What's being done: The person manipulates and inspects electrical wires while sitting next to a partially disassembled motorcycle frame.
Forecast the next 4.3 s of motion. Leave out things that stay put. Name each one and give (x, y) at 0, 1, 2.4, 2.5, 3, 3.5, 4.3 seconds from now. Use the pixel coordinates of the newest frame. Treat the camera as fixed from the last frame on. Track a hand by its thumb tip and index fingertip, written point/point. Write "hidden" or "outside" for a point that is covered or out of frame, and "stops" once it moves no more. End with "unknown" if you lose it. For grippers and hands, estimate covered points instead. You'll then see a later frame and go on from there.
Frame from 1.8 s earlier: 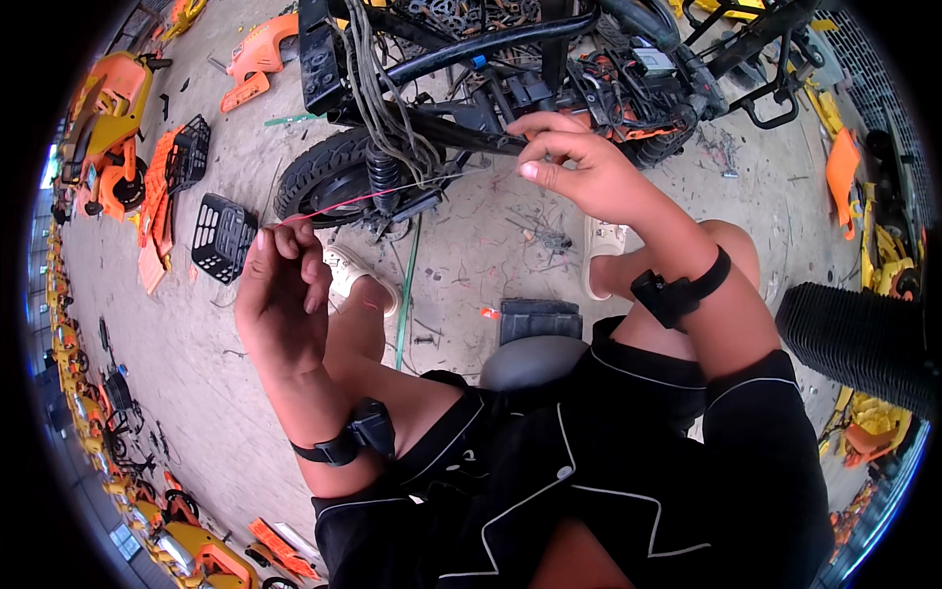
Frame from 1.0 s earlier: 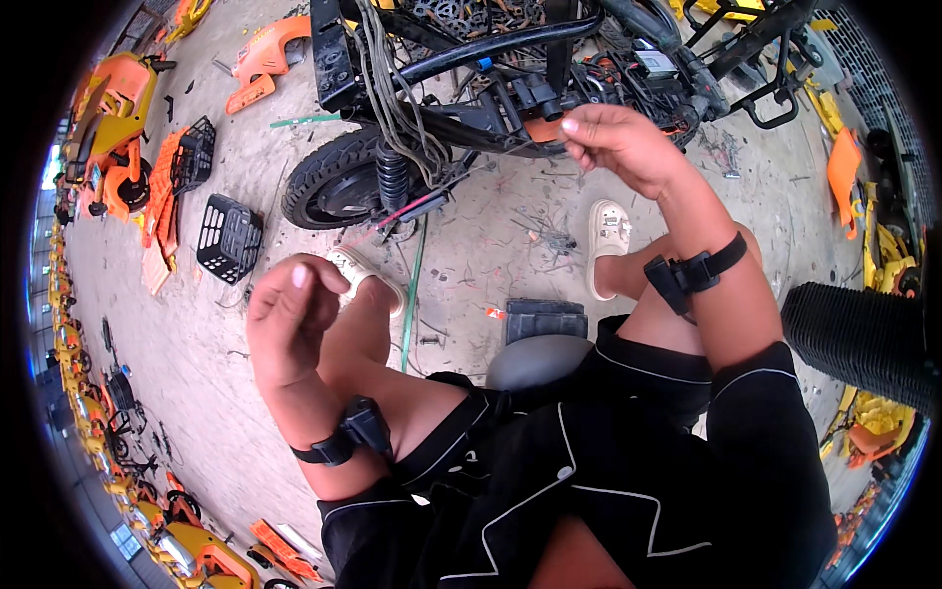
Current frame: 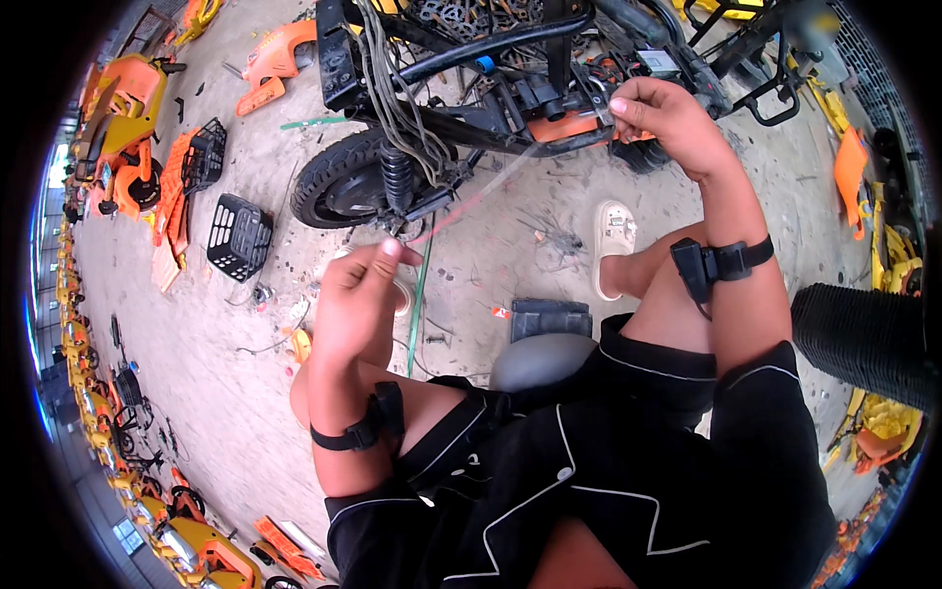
left hand: (398, 244)/(414, 267) (410, 251)/(421, 253) (407, 257)/(419, 269) (401, 261)/(405, 260) (406, 267)/(392, 264) (439, 255)/(447, 260) (410, 236)/(400, 236)
right hand: (613, 104)/(614, 114) (618, 107)/(623, 117) (599, 115)/(600, 122) (596, 120)/(596, 126) (588, 125)/(598, 136) (609, 114)/(613, 123) (600, 123)/(603, 129)

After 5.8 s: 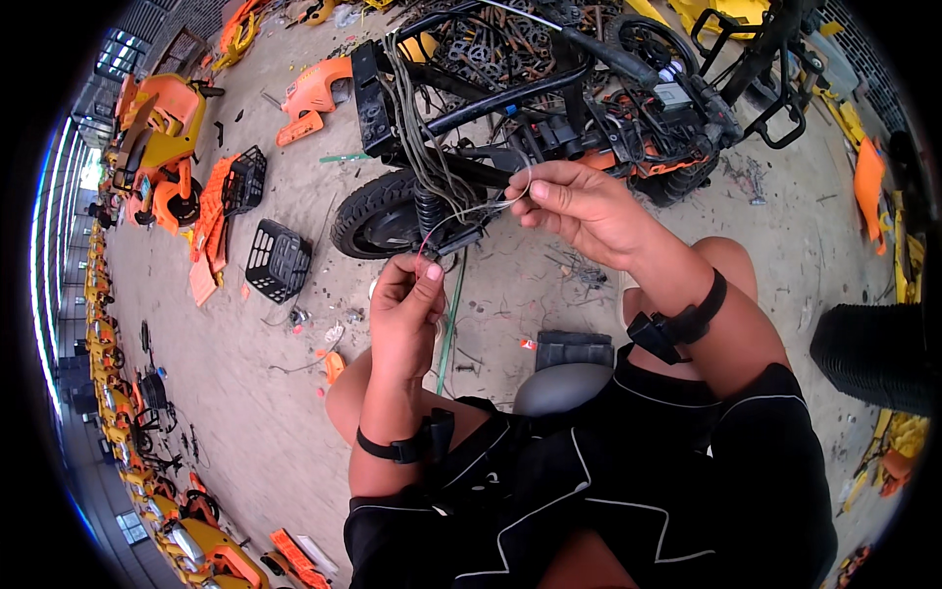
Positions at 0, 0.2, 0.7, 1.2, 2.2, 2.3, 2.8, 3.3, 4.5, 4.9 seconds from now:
thin red and gray wire: (471, 211) (482, 211) (518, 205) (540, 188) (551, 182) (555, 178) (574, 151) (599, 178) (490, 213) (521, 196)
left hand: (435, 268)/(430, 272) (431, 268)/(444, 269) (482, 274)/(479, 268) (513, 256)/(502, 252) (533, 250)/(526, 247) (534, 246)/(525, 246) (560, 221)/(548, 226) (494, 230)/(542, 262) (504, 238)/(495, 245) (504, 243)/(490, 256)
right hand: (541, 179)/(515, 186) (544, 173)/(525, 183) (558, 146)/(543, 152) (572, 121)/(557, 131) (583, 111)/(569, 121) (588, 108)/(574, 119) (611, 86)/(591, 93) (698, 78)/(662, 86) unknown

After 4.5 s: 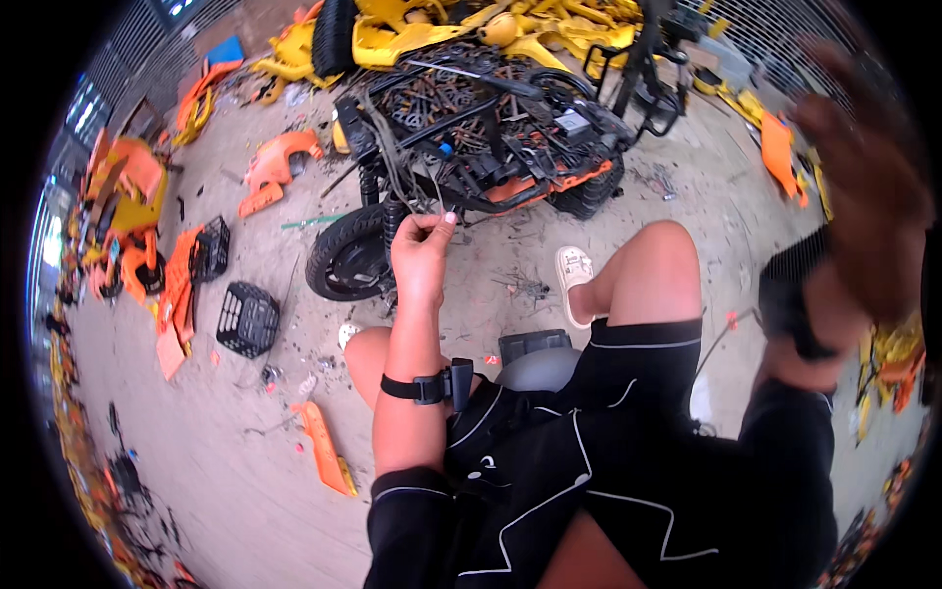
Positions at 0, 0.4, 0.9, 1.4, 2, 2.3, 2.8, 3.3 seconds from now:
thin red and gray wire: (439, 199) (458, 191) (437, 200) (462, 199) (563, 314) (638, 283) (699, 255) hidden
left hand: (451, 215)/(444, 223) (450, 227)/(442, 240) (436, 250)/(429, 259) (462, 231)/(455, 237) (132, 275)/(144, 260) (253, 115)/(270, 114) (691, 300)/(702, 295) (574, 223)/(578, 205)
right hand: (802, 123)/(781, 72) (797, 153)/(792, 104) (763, 132)/(758, 87) (745, 82)/(739, 27) (596, 323)/(574, 328) (727, 213)/(711, 218) (716, 263)/(705, 260) (726, 280)/(731, 263)

